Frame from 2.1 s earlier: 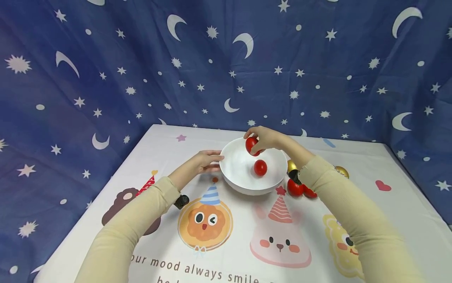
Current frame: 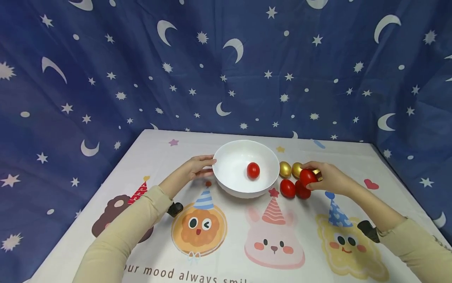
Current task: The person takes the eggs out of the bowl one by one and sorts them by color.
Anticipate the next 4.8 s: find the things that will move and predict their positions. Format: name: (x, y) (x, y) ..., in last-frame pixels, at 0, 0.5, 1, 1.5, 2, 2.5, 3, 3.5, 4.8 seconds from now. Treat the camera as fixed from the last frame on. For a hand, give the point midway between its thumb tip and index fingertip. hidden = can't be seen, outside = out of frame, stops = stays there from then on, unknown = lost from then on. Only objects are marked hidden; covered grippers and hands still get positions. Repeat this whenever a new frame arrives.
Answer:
red egg: (308, 178) (322, 185) (322, 189) stops
right hand: (302, 178) (316, 186) (317, 190) (314, 190) (316, 188) (302, 167) (269, 157) (254, 156) (245, 168)

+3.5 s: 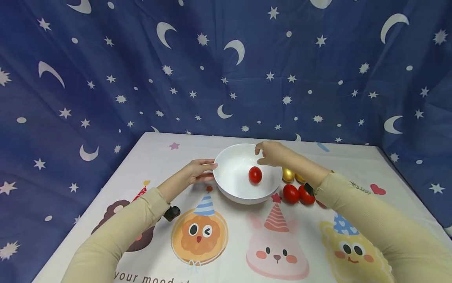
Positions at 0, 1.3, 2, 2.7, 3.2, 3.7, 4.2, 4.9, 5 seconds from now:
red egg: (255, 175) (255, 175) (255, 176) (252, 173) (251, 170) (252, 164) (253, 164) (264, 171) (267, 172)
right hand: (256, 160) (247, 172) (250, 176) (247, 173) (246, 171) (246, 165) (248, 163) (259, 170) (263, 171)

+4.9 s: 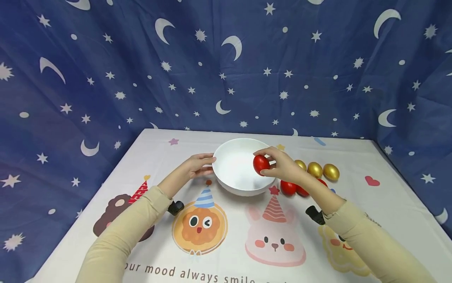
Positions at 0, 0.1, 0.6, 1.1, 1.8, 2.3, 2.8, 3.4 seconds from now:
red egg: (261, 164) (264, 165) (281, 172) (307, 177) (331, 181) (340, 185) (342, 189) (339, 191)
right hand: (257, 164) (260, 165) (278, 171) (305, 176) (328, 178) (335, 184) (338, 189) (336, 189)

